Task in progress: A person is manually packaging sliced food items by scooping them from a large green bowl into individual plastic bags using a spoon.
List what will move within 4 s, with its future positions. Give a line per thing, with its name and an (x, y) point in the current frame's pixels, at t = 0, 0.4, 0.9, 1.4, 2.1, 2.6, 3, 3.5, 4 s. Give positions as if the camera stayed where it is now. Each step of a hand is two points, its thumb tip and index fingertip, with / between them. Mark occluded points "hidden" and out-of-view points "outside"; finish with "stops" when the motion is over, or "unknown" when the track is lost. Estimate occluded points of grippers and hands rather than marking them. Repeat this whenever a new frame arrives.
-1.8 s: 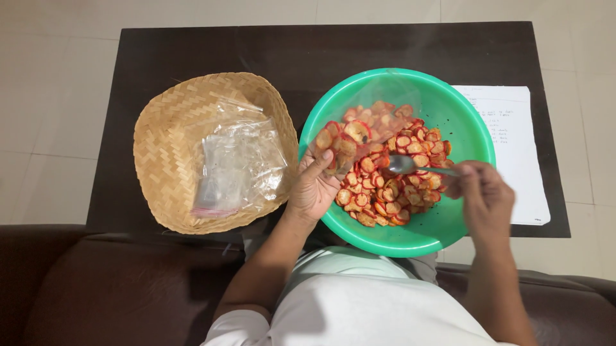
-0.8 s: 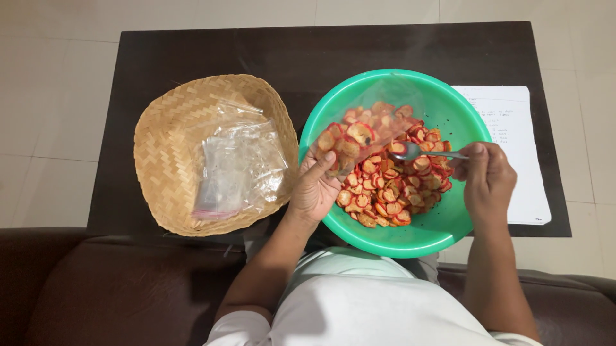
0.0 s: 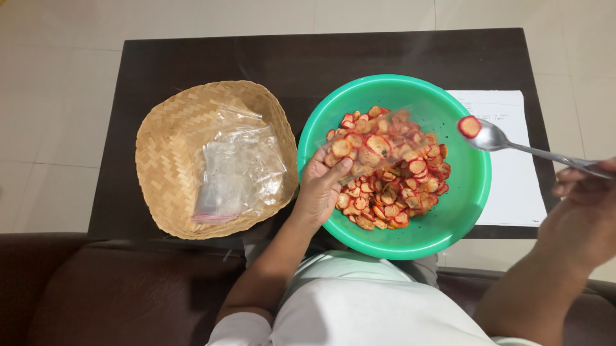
metal spoon: (527, 150) (456, 149) (508, 143) (467, 177) (439, 152) (447, 149) (527, 137) (444, 140) (477, 174)
clear plastic bag of red-edged slices: (371, 148) (369, 151) (365, 144) (360, 140) (360, 141) (361, 140) (371, 146) (368, 145) (356, 137)
left hand: (349, 161)/(342, 135) (349, 163)/(344, 137) (346, 163)/(337, 135) (337, 165)/(332, 144) (340, 165)/(335, 144) (343, 163)/(338, 142) (355, 164)/(352, 146) (352, 163)/(350, 144) (334, 161)/(323, 163)
right hand: outside/(598, 168) (540, 153)/(512, 157) (610, 190)/(579, 172) (534, 165)/(512, 176) (490, 144)/(475, 150) (512, 142)/(494, 148) outside/(601, 148) (515, 165)/(495, 158) (547, 166)/(526, 174)

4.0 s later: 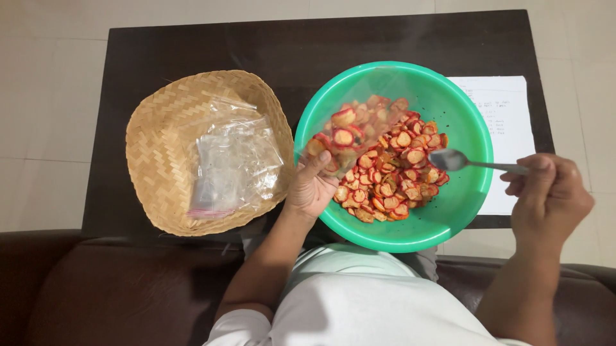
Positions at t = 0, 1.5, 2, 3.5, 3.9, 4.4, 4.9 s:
metal spoon: (476, 164) (421, 158) (510, 146) (407, 160) (424, 118) (400, 185) (400, 187)
clear plastic bag of red-edged slices: (352, 128) (355, 126) (367, 135) (346, 126) (348, 127) (354, 129) (356, 131)
left hand: (330, 154)/(319, 156) (337, 149)/(335, 124) (349, 155)/(346, 128) (325, 148)/(324, 128) (328, 152)/(331, 124) (333, 153)/(332, 130) (336, 153)/(334, 130)
right hand: (549, 155)/(527, 163) (474, 139)/(461, 148) (609, 146)/(584, 148) (429, 170)/(427, 172) (443, 140)/(439, 132) (431, 213)/(419, 200) (433, 201)/(425, 196)

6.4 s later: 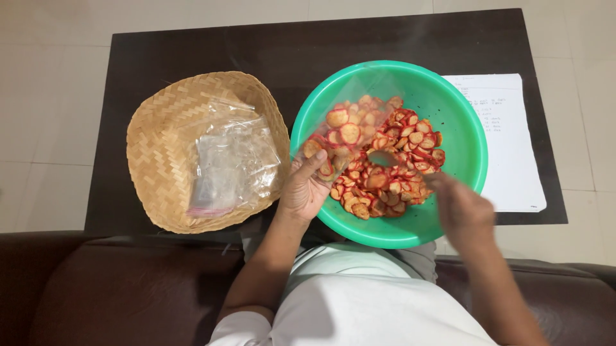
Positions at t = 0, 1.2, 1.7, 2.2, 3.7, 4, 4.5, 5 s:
metal spoon: (402, 166) (421, 166) (476, 152) (455, 123) (376, 170) (417, 138) (382, 128) (427, 172)
clear plastic bag of red-edged slices: (346, 127) (352, 128) (362, 139) (370, 142) (336, 128) (329, 125) (325, 127) (338, 128)
left hand: (327, 150)/(324, 134) (331, 152)/(334, 127) (340, 158)/(338, 133) (346, 161)/(346, 137) (321, 151)/(319, 126) (313, 151)/(317, 120) (308, 153)/(308, 125) (319, 149)/(322, 120)
right hand: (439, 180)/(435, 183) (465, 159)/(453, 164) (559, 149)/(543, 152) (541, 151)/(521, 140) (401, 194)/(393, 181) (446, 167)/(438, 153) (412, 145)/(393, 125) (474, 199)/(461, 189)

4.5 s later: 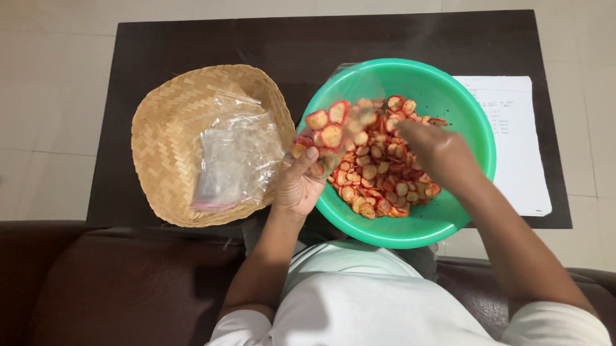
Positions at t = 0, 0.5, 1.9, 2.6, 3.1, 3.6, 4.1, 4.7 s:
metal spoon: (390, 128) (435, 173) (415, 151) (399, 157) (435, 157) (496, 109) (507, 104) (411, 174)
clear plastic bag of red-edged slices: (334, 125) (348, 126) (343, 126) (345, 127) (354, 126) (374, 140) (358, 130) (351, 129)
left hand: (317, 150)/(317, 122) (328, 147)/(331, 118) (326, 148)/(328, 121) (324, 148)/(322, 128) (336, 150)/(330, 141) (351, 160)/(349, 139) (333, 155)/(340, 127) (333, 153)/(333, 129)
right hand: (420, 145)/(402, 125) (482, 202)/(470, 191) (463, 149)/(451, 150) (442, 148)/(430, 149) (499, 139)/(486, 144) (608, 87)/(572, 101) outside/(594, 116) (447, 178)/(441, 175)

